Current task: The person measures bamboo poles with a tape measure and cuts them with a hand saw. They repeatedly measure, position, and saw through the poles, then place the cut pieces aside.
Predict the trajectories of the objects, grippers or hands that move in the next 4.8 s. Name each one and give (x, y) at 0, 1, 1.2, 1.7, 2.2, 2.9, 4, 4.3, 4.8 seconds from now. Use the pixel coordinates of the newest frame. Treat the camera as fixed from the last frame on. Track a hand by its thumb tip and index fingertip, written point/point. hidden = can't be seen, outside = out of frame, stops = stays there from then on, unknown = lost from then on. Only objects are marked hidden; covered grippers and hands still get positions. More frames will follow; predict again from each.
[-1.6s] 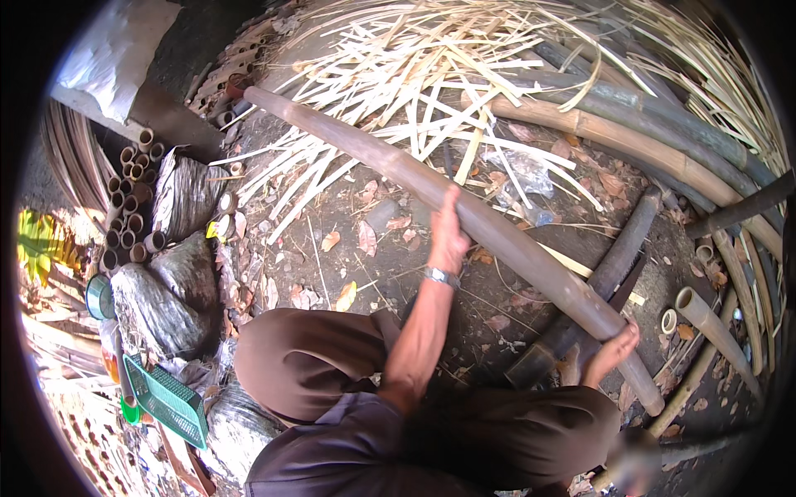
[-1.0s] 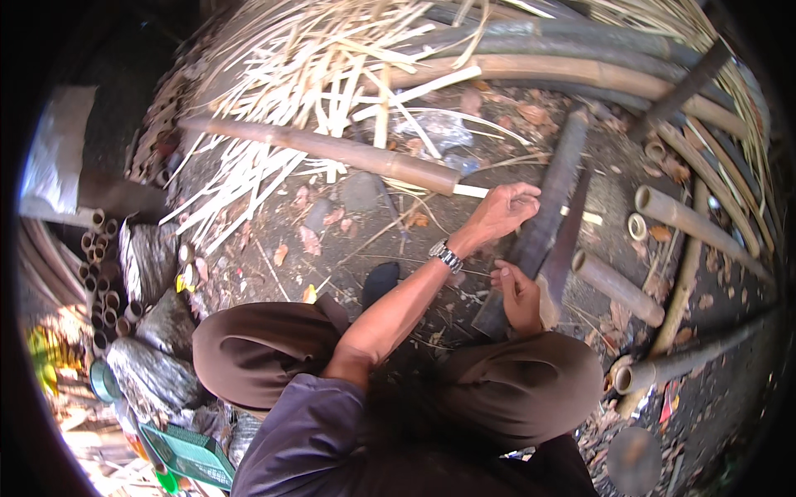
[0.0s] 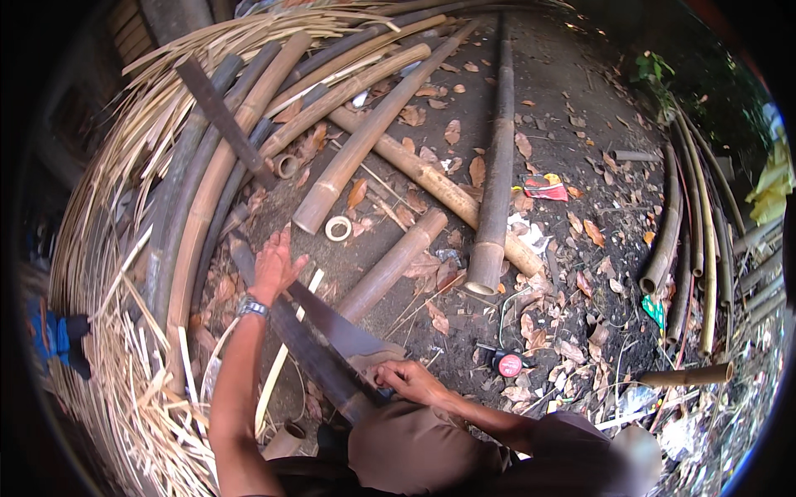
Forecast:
long brown bamboo pole: (388, 109) (391, 144) (362, 192) (301, 257) (323, 269) (291, 318) (273, 381) (266, 385) (256, 396)
left hand: (304, 259)/(284, 228) (299, 339)/(317, 345) (264, 404)/(285, 407) (193, 388)/(177, 370) (287, 387)/(258, 360) (237, 431)/(214, 410) (224, 421)/(236, 409) (223, 458)/(221, 424) (202, 453)/(207, 441)
right hand: (384, 372)/(377, 373) (398, 324)/(389, 323) (374, 252)/(372, 250) (259, 327)/(269, 325) (284, 457)/(284, 455) (362, 236)/(324, 221) (377, 240)/(339, 228) (389, 235)/(352, 220) (348, 279)/(308, 264)

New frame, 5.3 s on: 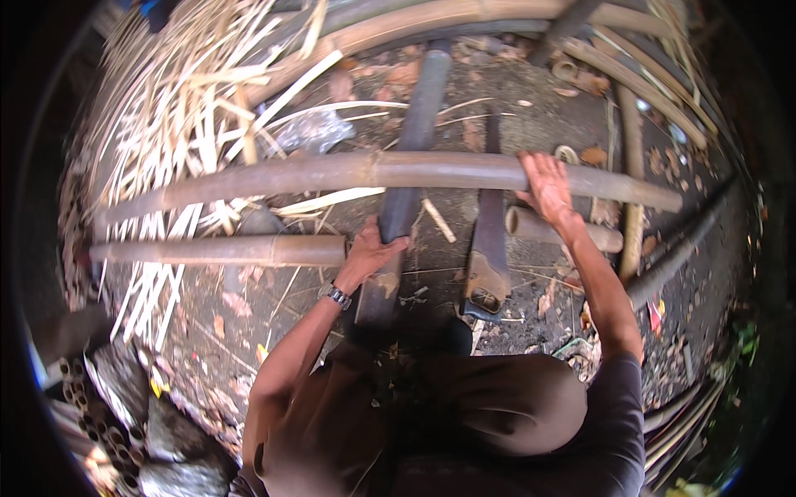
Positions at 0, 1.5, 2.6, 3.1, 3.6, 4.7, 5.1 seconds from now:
long brown bamboo pole: (404, 169) (461, 99) (455, 114) (450, 130) (438, 127) (400, 111) (411, 105)
long dark speckled bamboo pole: (687, 246) (679, 248) (662, 232) (645, 225) (641, 212) (649, 193) (651, 205)
short black bamboo log: (403, 199) (451, 189) stops
left hand: (407, 242)/(379, 225) (345, 131)/(354, 90) (335, 146)/(343, 100) (337, 159)/(337, 117) (324, 161)/(331, 114) (248, 144)/(232, 133) (273, 110)/(280, 107)
right hand: (519, 190)/(520, 154) (616, 306)/(622, 315) (547, 266)/(558, 273) (532, 262)/(556, 267) (522, 255)/(552, 247) (534, 248)/(550, 245) (535, 259)/(555, 255)

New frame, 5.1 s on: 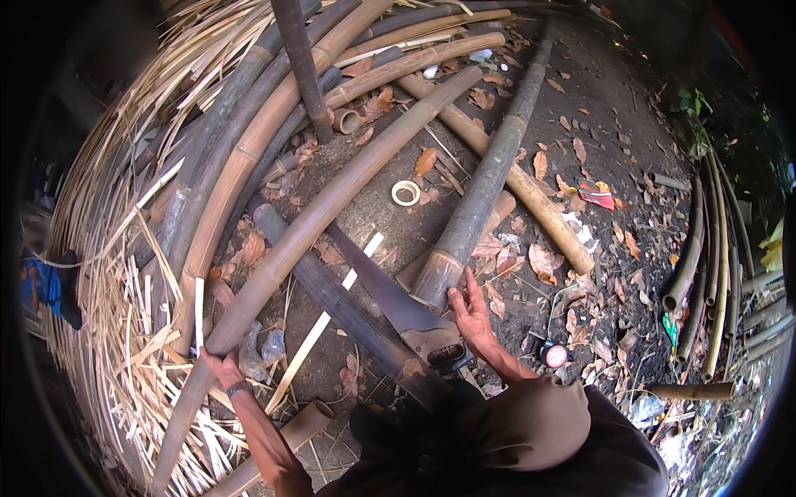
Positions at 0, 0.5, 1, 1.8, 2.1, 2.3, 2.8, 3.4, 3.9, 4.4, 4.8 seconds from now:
long brown bamboo pole: (284, 256) (264, 268) (253, 298) (317, 222) (317, 222) (317, 222) (317, 222) (317, 222) (299, 234) (267, 293) (315, 235)
long dark speckled bamboo pole: (504, 147) (503, 150) (531, 150) (431, 214) (401, 198) (394, 200) (412, 207) (406, 226) (421, 223) (406, 241) (406, 241)
left hand: (201, 341)/(206, 333) (213, 322)/(228, 315) (232, 319)/(249, 315) (378, 364)/(352, 323) (293, 392)/(263, 356) (279, 397)/(249, 366) (279, 386)/(256, 350) (290, 395)/(262, 362) (303, 389)/(272, 363) (195, 399)/(196, 410) (173, 409)/(185, 393)
right hand: (451, 292)/(467, 269) (463, 276)/(463, 270) (493, 254)/(475, 255) (347, 402)/(332, 388) (370, 376)/(360, 370) (384, 341)/(376, 333) (378, 344)/(372, 336) (384, 331)/(376, 325) (285, 294)/(260, 268) (306, 285)/(274, 265) (357, 219)/(323, 199)

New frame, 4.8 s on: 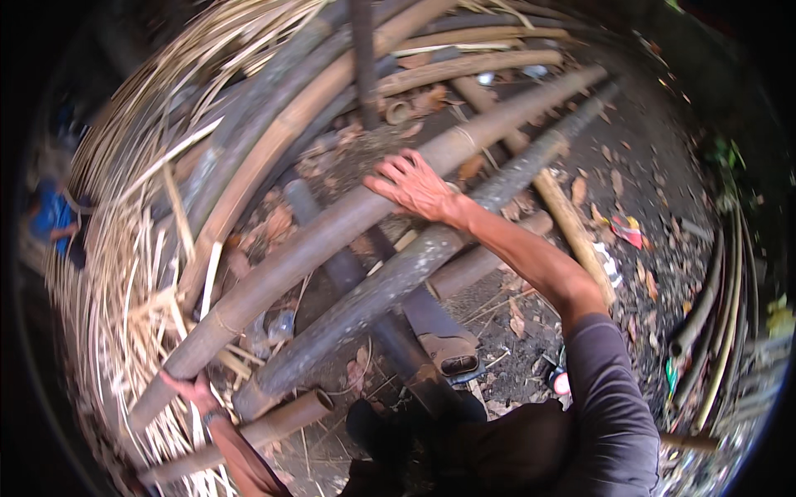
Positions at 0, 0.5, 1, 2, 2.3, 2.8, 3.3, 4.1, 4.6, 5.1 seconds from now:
long brown bamboo pole: (351, 216) (321, 182) (325, 231) (459, 119) (481, 111) stops
long dark speckled bamboo pole: (442, 242) (442, 242) (442, 242) (442, 242) (434, 235) (432, 233) (433, 211) (430, 207) (367, 209) (419, 186)
short black bamboo log: (363, 298) (363, 298) (363, 298) (363, 298) (363, 298) (365, 295) (409, 258) (413, 270) stops
left hand: (157, 368)/(173, 353) (143, 321)/(158, 301) (141, 430)/(140, 427) (351, 190)/(337, 186) (325, 349)/(296, 301) (303, 376)/(280, 335) (321, 346)/(295, 300) (274, 364)/(245, 328) (245, 354)/(225, 314) (266, 366)/(241, 326)
right hand: (397, 209)/(367, 181) (385, 169)/(376, 179) (364, 180)/(353, 188) (526, 142)/(519, 131) (496, 272)/(489, 269) (400, 375)/(414, 323) (446, 338)/(457, 287) (417, 375)/(407, 361) (522, 313)/(514, 307) (557, 384)/(574, 364)

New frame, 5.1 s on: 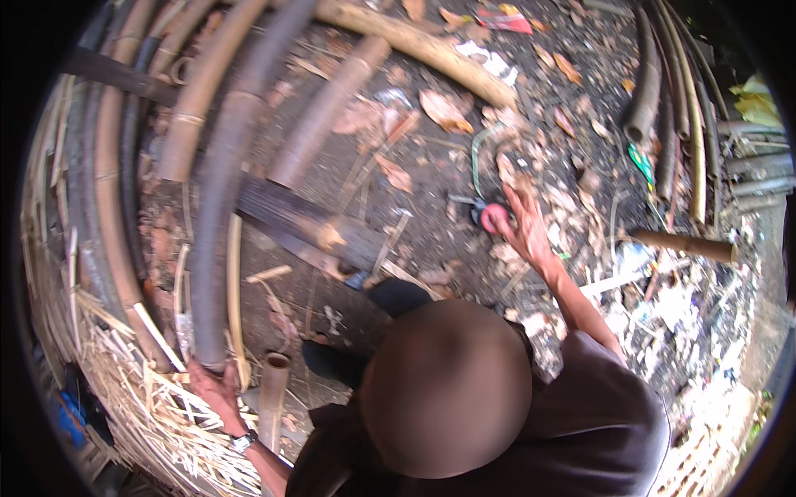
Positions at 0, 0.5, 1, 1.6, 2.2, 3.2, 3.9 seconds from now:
long dark speckled bamboo pole: (241, 112) (273, 84) (268, 60) (269, 72) (279, 81) (229, 141) (236, 111)
short black bamboo log: (280, 211) (280, 211) (280, 211) (280, 211) (280, 211) (280, 211) (246, 194)
black and pink tape measure: (491, 217) (482, 213) (483, 209) (467, 207) (424, 215) (403, 193) (435, 194)
left hand: (228, 365)/(188, 353) (241, 307)/(202, 285) (224, 311)/(186, 293) (231, 345)/(187, 327) (235, 368)/(193, 350) (222, 359)/(177, 357) (214, 349)/(176, 337)
right hand: (500, 216)/(507, 186) (475, 231)/(486, 190) (474, 227)/(485, 189) (465, 191)/(467, 172) (421, 199)/(415, 178) (401, 166)/(393, 159) (357, 246)/(338, 193)

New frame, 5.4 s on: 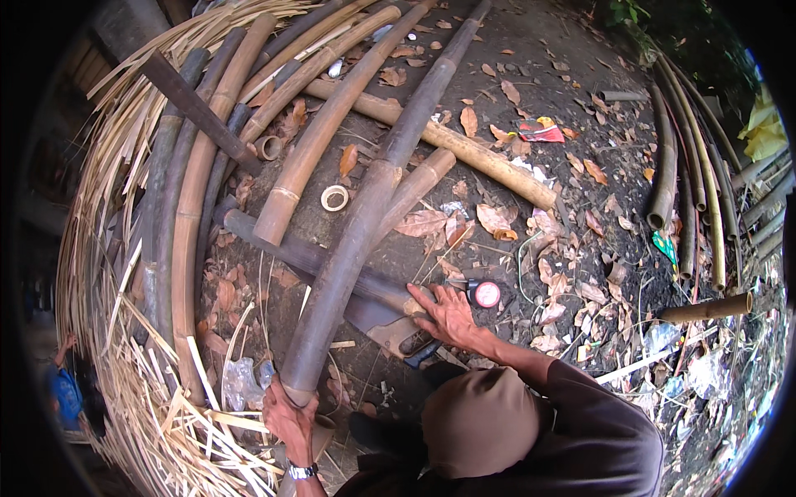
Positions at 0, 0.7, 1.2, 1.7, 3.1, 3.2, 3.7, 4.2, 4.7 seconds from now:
long dark speckled bamboo pole: (381, 180) (345, 166) (368, 171) (361, 162) (333, 190) stops
black and pink tape measure: (485, 294) (485, 294) (474, 291) (370, 334) (327, 404) (322, 407) (305, 401) (264, 415) (261, 449)
left hand: (314, 400)/(273, 375) (285, 338)/(248, 308) (308, 357)/(274, 330) (298, 342)/(263, 321) (335, 393)/(335, 390) (331, 401)/(329, 396) (308, 392)/(308, 395) (271, 406)/(273, 406) (266, 429)/(263, 432)
right hand: (420, 322)/(413, 285) (436, 319)/(428, 299) (475, 306)/(476, 268) (356, 309)/(348, 311) (335, 341)/(331, 351) (343, 298)/(341, 314) (341, 271)/(337, 283) (362, 160)/(361, 168) (390, 189)/(377, 198)

